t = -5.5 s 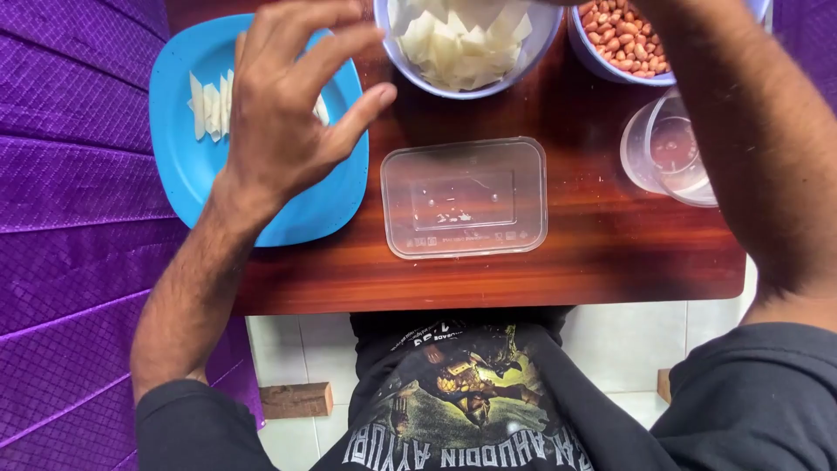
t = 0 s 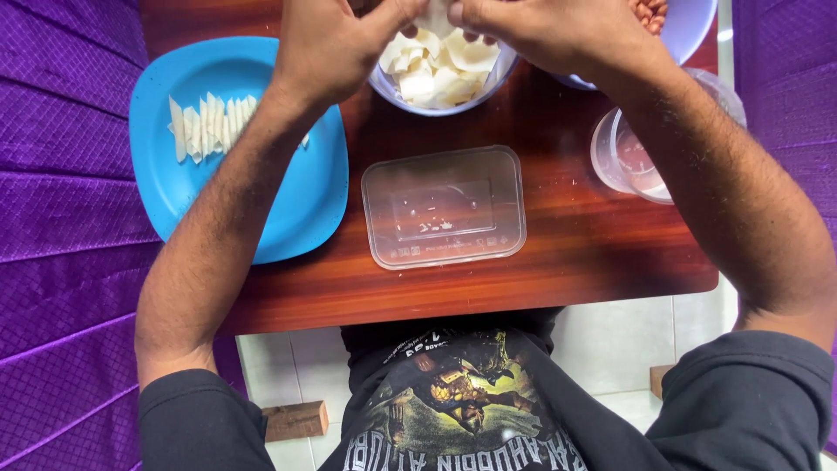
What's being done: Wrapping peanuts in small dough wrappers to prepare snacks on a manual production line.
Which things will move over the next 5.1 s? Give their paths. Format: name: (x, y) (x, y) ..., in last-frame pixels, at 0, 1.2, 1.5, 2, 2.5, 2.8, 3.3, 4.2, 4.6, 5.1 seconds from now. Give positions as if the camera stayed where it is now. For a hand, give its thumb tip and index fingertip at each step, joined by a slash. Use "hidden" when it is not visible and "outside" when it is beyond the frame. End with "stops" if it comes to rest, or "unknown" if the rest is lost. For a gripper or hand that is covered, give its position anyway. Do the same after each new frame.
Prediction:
small white square dough wrapper: (438, 17) (479, 177) (486, 185) (483, 190) (478, 210) (477, 193) (493, 193) (480, 186) (491, 188) (493, 187)
left hand: outside/(408, 19) (458, 190)/(458, 183) (471, 204)/(471, 203) (465, 202)/(467, 204) (461, 195)/(461, 200) (473, 210)/(465, 171) (477, 220)/(466, 168) (476, 202)/(481, 192) (490, 220)/(489, 216) (552, 127)/(568, 119)

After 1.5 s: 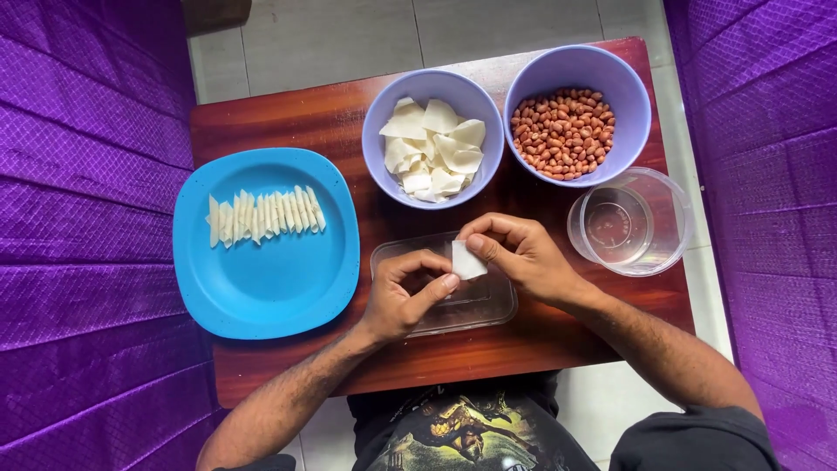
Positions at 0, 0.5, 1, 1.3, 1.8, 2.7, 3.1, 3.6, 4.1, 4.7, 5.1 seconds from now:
small white square dough wrapper: (468, 259) (467, 263) (465, 280) (464, 265) (477, 264) (466, 257) (476, 259) stops
left hand: (457, 277)/(456, 275) (451, 275)/(453, 276) (448, 268)/(448, 272) (460, 280)/(450, 248) (464, 289)/(450, 245) (462, 273)/(466, 264) (475, 289)/(474, 285) (517, 212)/(529, 206) (566, 174)/(567, 108) (534, 115)/(566, 107) (526, 114)/(547, 114)
right hand: (470, 236)/(458, 246) (467, 252)/(458, 242) (458, 279)/(458, 279) (464, 264)/(461, 271) (470, 255)/(463, 252) (566, 215)/(549, 201) (549, 151)/(536, 106) (597, 114)/(587, 115) (612, 100)/(603, 107) (615, 101)/(605, 105) (575, 142)/(572, 143)

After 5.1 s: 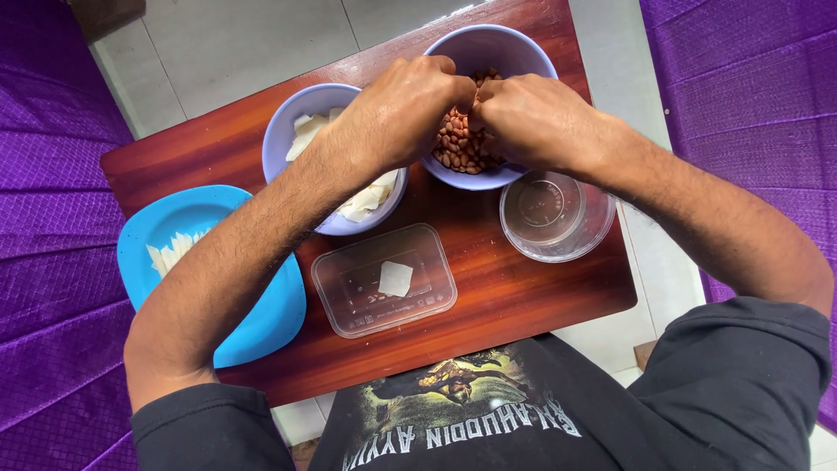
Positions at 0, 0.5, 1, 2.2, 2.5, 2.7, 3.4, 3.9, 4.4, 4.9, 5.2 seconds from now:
left hand: (428, 112)/(449, 109) (437, 109)/(459, 99) (443, 95)/(440, 99) (452, 116)/(447, 109) (464, 121)/(458, 120) (461, 114)/(455, 106) (449, 88)/(446, 95) (472, 153)/(462, 112) (487, 128)/(505, 107) (446, 123)/(440, 128) (448, 259)/(434, 245)
right hand: (489, 128)/(489, 125) (502, 93)/(517, 94) (477, 153)/(454, 137) (502, 93)/(475, 78) (507, 89)/(483, 82) (514, 86)/(484, 78) (514, 105)/(483, 84) (492, 89)/(478, 80) (511, 58)/(515, 66) (490, 133)/(487, 110) (481, 234)/(469, 207)

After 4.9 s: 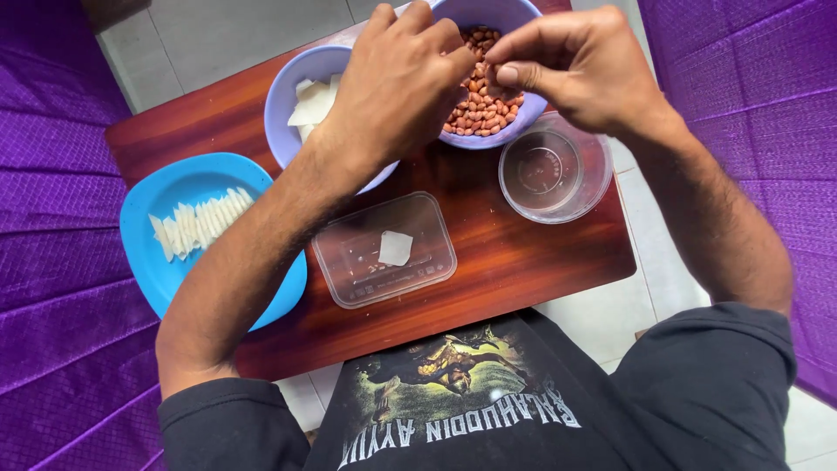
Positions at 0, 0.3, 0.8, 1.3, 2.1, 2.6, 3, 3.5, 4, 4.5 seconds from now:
reddish-brown peanut: hidden (485, 140) (397, 278) hidden hidden hidden hidden hidden hidden hidden
left hand: (452, 75)/(446, 81) (463, 161)/(450, 145) (400, 284)/(394, 284) (389, 276)/(385, 271) (390, 267)/(389, 267) (392, 266)/(390, 264) stops
right hand: (494, 80)/(491, 58) (491, 144)/(480, 126) (411, 286)/(401, 269) (404, 265)/(395, 260) (407, 258)/(401, 257) (402, 259)/(399, 260) (399, 259)/(398, 258) (397, 255)/(396, 254) stops

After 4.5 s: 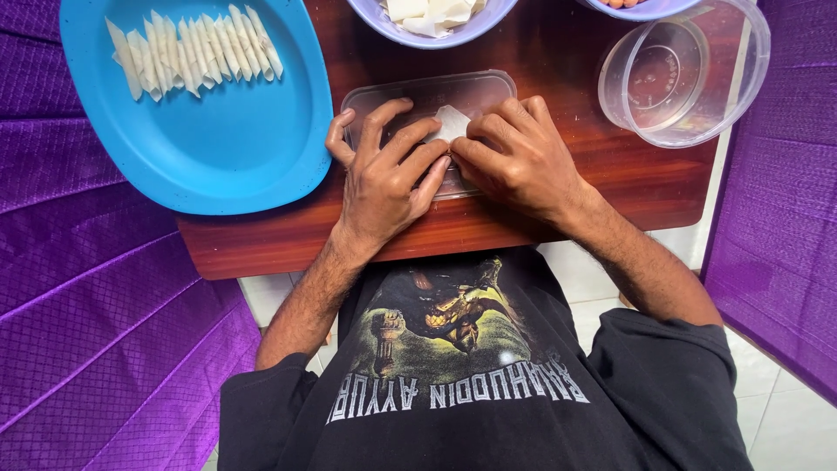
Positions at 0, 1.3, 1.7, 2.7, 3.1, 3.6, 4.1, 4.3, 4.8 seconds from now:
left hand: (445, 150)/(445, 150) (447, 145)/(444, 148) (448, 144)/(443, 145) (441, 139)/(447, 144) (439, 139)/(442, 147) (440, 140)/(445, 146) (440, 138)/(442, 145) stops

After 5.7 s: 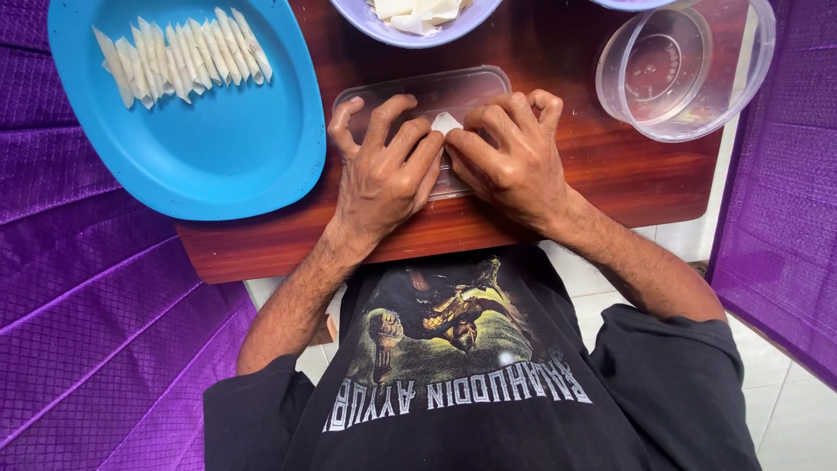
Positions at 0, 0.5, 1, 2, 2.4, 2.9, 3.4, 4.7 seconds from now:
small white square dough wrapper: (445, 126) (445, 124) (444, 128) (442, 129) (443, 128) (443, 129) (441, 128) (468, 77)
left hand: (436, 137)/(435, 141) (438, 140)/(436, 141) (440, 141)/(436, 143) (439, 142)/(439, 139) (439, 143)/(438, 139) (439, 138)/(439, 131) (439, 138)/(436, 132) (486, 140)/(457, 100)
right hand: (453, 129)/(456, 138) (455, 134)/(456, 138) (457, 136)/(452, 136) (452, 138)/(453, 135) (453, 136)/(451, 134) (456, 133)/(448, 128) (453, 133)/(450, 127) (495, 129)/(487, 107)

